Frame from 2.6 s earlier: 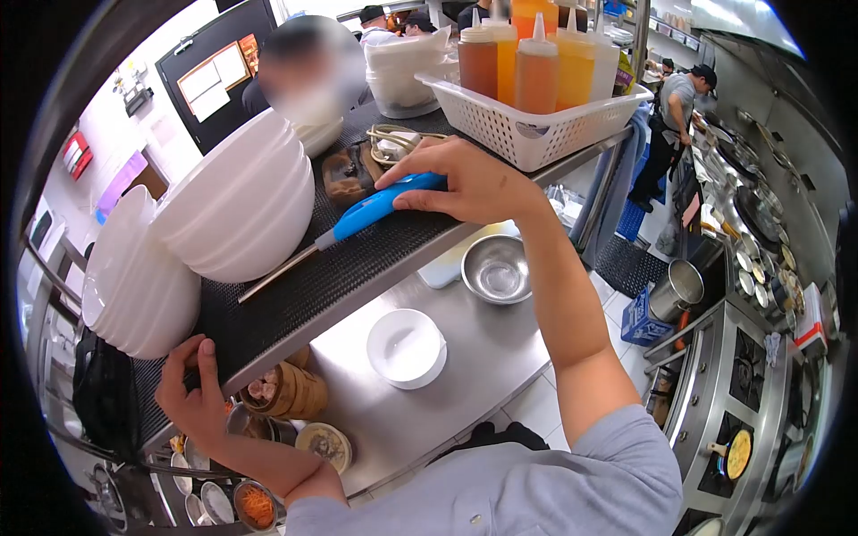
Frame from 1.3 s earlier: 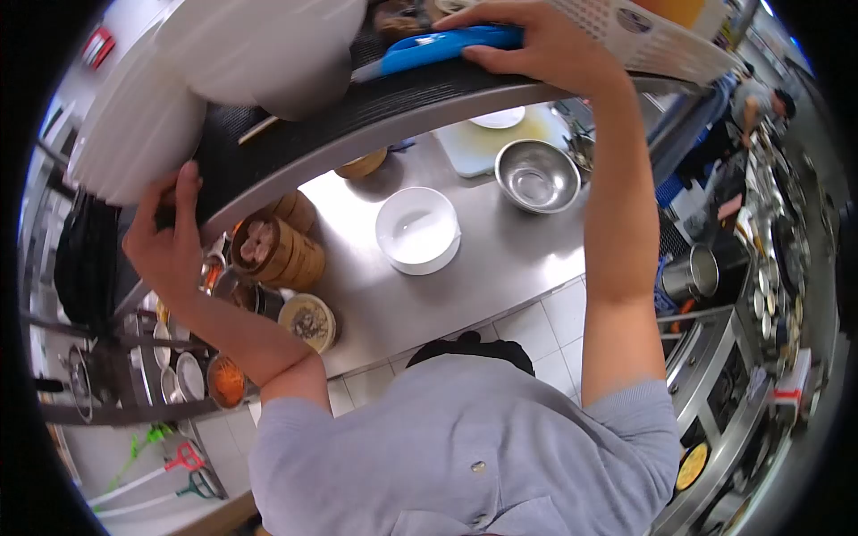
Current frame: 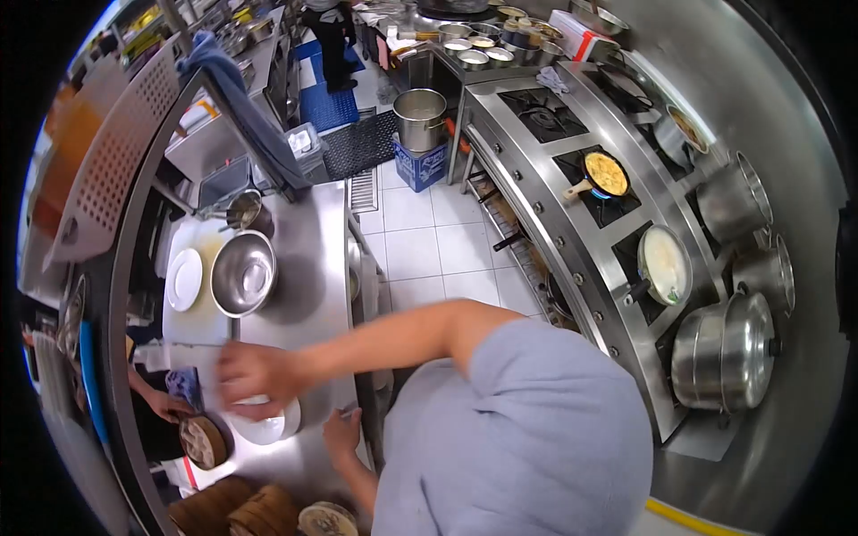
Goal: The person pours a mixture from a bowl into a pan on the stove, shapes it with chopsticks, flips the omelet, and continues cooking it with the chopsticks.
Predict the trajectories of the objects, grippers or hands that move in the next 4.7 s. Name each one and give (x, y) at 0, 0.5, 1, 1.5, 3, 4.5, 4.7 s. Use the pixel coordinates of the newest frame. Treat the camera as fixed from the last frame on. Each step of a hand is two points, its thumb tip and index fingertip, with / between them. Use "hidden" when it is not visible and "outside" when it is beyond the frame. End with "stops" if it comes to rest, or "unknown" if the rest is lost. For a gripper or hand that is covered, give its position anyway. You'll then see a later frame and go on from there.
long wooden chopstick: hidden hidden hidden (600, 413) (463, 171) (583, 102) (576, 87)
long wooden chopstick: hidden hidden hidden (598, 418) (629, 258) (617, 157) (612, 146)
left hand: (358, 412)/(343, 414) (441, 338)/(428, 336) (422, 342)/(415, 338) (497, 298)/(490, 296) (391, 226)/(389, 236) (552, 100)/(561, 104) (548, 88)/(556, 93)
right hand: (239, 412)/(237, 407) (539, 308)/(537, 316) (586, 372)/(584, 370) (580, 434)/(584, 433) (644, 328)/(643, 314) (608, 198)/(612, 196) (601, 181)/(606, 182)

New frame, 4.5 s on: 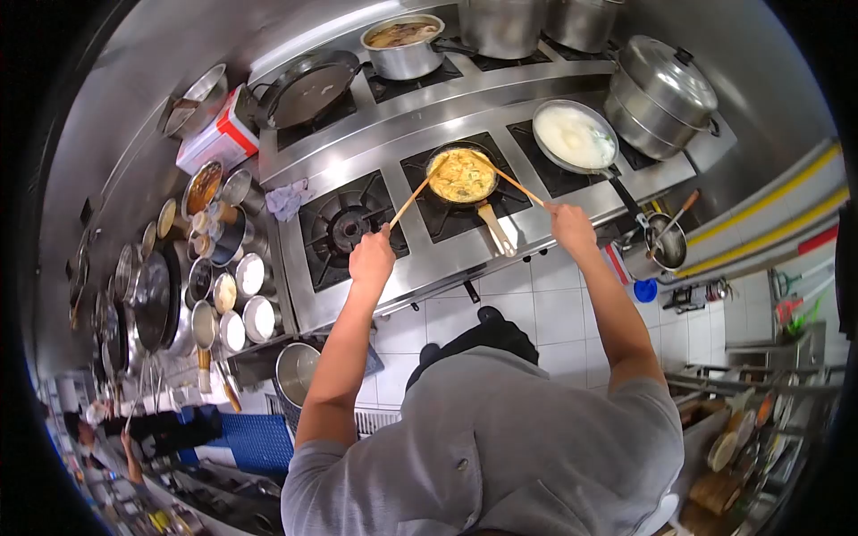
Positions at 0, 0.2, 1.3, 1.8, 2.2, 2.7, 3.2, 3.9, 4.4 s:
long wooden chopstick: (412, 200) (389, 206) (413, 219) (400, 216) (397, 208) (394, 202) (417, 225) (388, 222) (414, 206)
long wooden chopstick: (511, 181) (501, 185) (517, 200) (501, 205) (491, 195) (472, 209) (496, 211) (487, 222) (501, 210)
left hand: (382, 241)/(385, 226) (364, 245)/(368, 231) (365, 243)/(371, 237) (355, 241)/(363, 236) (362, 238)/(365, 235) (362, 227)/(367, 223) (381, 241)/(387, 236) (341, 237)/(347, 232) (364, 225)/(374, 219)
right hand: (560, 216)/(549, 204) (546, 222)/(537, 210) (566, 226)/(560, 222) (552, 227)/(542, 219) (540, 218)/(530, 209) (523, 238)/(517, 235) (547, 228)/(549, 226) (535, 241)/(532, 236) (546, 230)/(545, 228)

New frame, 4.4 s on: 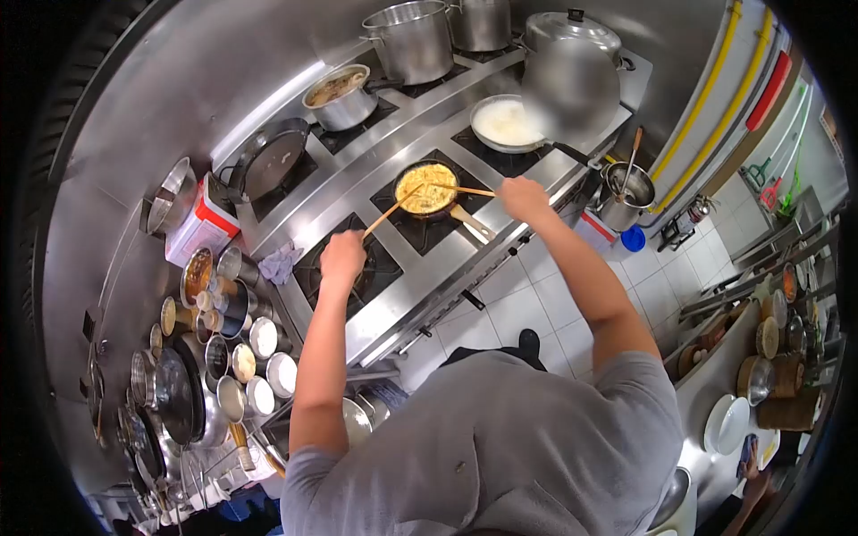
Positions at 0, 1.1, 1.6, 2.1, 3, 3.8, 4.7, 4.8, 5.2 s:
long wooden chopstick: (391, 210) (501, 186) (635, 200) hidden hidden hidden hidden hidden hidden
long wooden chopstick: (464, 190) (608, 186) (654, 208) hidden hidden hidden hidden hidden hidden
left hand: (355, 243)/(362, 237) (451, 247)/(455, 230) (617, 213)/(618, 210) (640, 196)/(639, 190) (755, 323)/(772, 320) unknown
right hand: (508, 196)/(508, 196) (601, 258)/(604, 248) (644, 227)/(643, 226) (652, 236)/(647, 237) (680, 425)/(678, 437) outside outside outside outside

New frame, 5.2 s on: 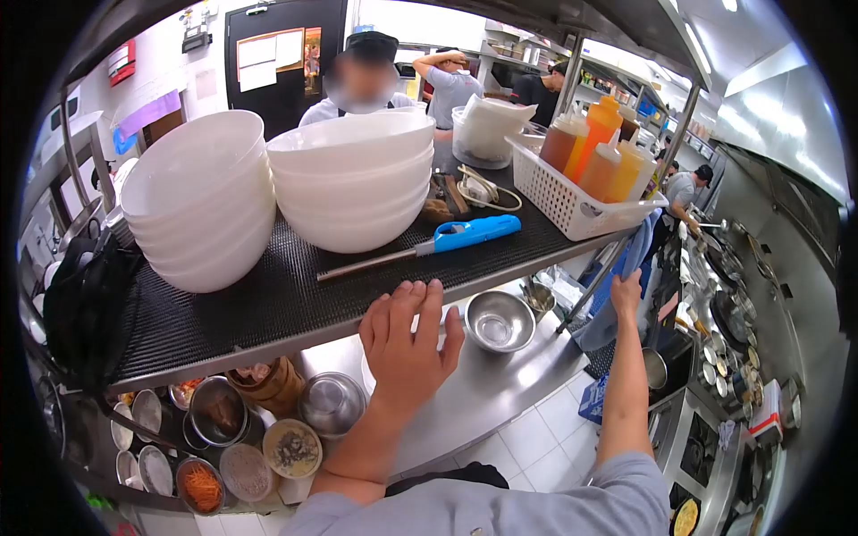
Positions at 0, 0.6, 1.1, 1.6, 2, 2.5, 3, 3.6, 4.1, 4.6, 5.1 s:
left hand: (449, 311)/(438, 285) (453, 312)/(439, 286) (451, 309)/(442, 285) (452, 307)/(441, 283) (459, 308)/(448, 284) (494, 318)/(462, 294) (450, 301)/(442, 286) (459, 309)/(443, 283) (458, 312)/(444, 285) unknown
right hand: (620, 275)/(636, 270) (625, 258)/(619, 233) (495, 160)/(500, 138) (518, 174)/(525, 153) (518, 194)/(515, 172) (516, 203)/(504, 182) (476, 217)/(482, 174) (508, 195)/(509, 176) (505, 192)/(503, 189) stops

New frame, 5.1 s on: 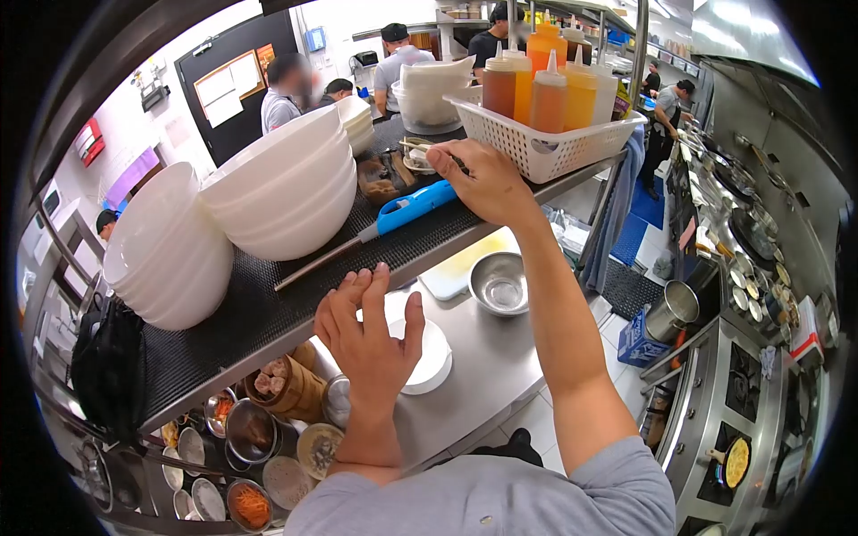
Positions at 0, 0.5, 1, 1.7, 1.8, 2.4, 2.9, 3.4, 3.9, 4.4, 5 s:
left hand: (411, 296)/(383, 269) (412, 295)/(384, 268) (405, 276)/(391, 255) (408, 287)/(387, 258) (405, 285)/(388, 257) (406, 286)/(388, 257) (413, 283)/(391, 254) (406, 280)/(389, 255) (406, 284)/(389, 255) unknown
right hand: (433, 156)/(442, 153) (433, 153)/(441, 149) (438, 150)/(447, 147) (440, 151)/(449, 153) (437, 162)/(448, 163) (426, 206)/(427, 189) (434, 210)/(423, 185) (439, 211)/(427, 191) (436, 206)/(424, 184) (434, 208)/(427, 190) (436, 202)/(432, 187)

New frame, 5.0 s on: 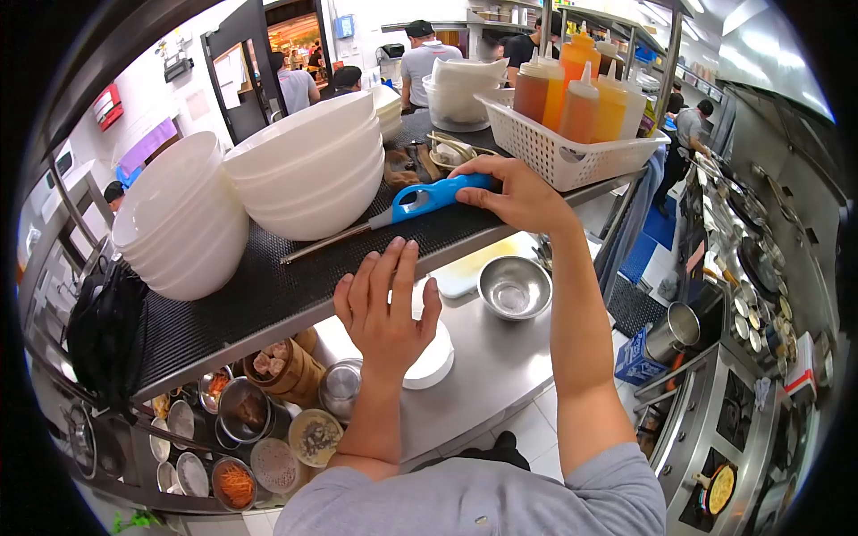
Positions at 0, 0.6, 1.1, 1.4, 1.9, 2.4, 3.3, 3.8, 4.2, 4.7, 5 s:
blue long-nosed gas lighter: (413, 202) (374, 174) (374, 174) hidden hidden hidden hidden hidden hidden hidden hidden
small wooden-handled frying pan with omelet: (719, 489) (719, 489) (719, 489) (719, 489) (722, 489) (720, 490) (717, 497) (717, 491) (735, 476) (801, 296) (788, 274)
left hand: (427, 280)/(411, 248) (447, 282)/(432, 252) (501, 325)/(492, 300) (621, 408)/(631, 394) (652, 413)/(658, 405) (674, 398)/(678, 395) (620, 365)/(616, 360) (622, 359)/(615, 356) (627, 328)/(623, 329) (631, 271)/(626, 273) (619, 276)/(614, 280)
right hand: (461, 198)/(457, 183) (471, 178)/(470, 165) (591, 461)/(592, 458) (693, 483)/(683, 479) (702, 470)/(698, 466) (699, 479)/(695, 473) (704, 488)/(690, 485) (705, 477)/(699, 473) (727, 451)/(714, 453) (791, 290)/(784, 294) (784, 272)/(779, 276)

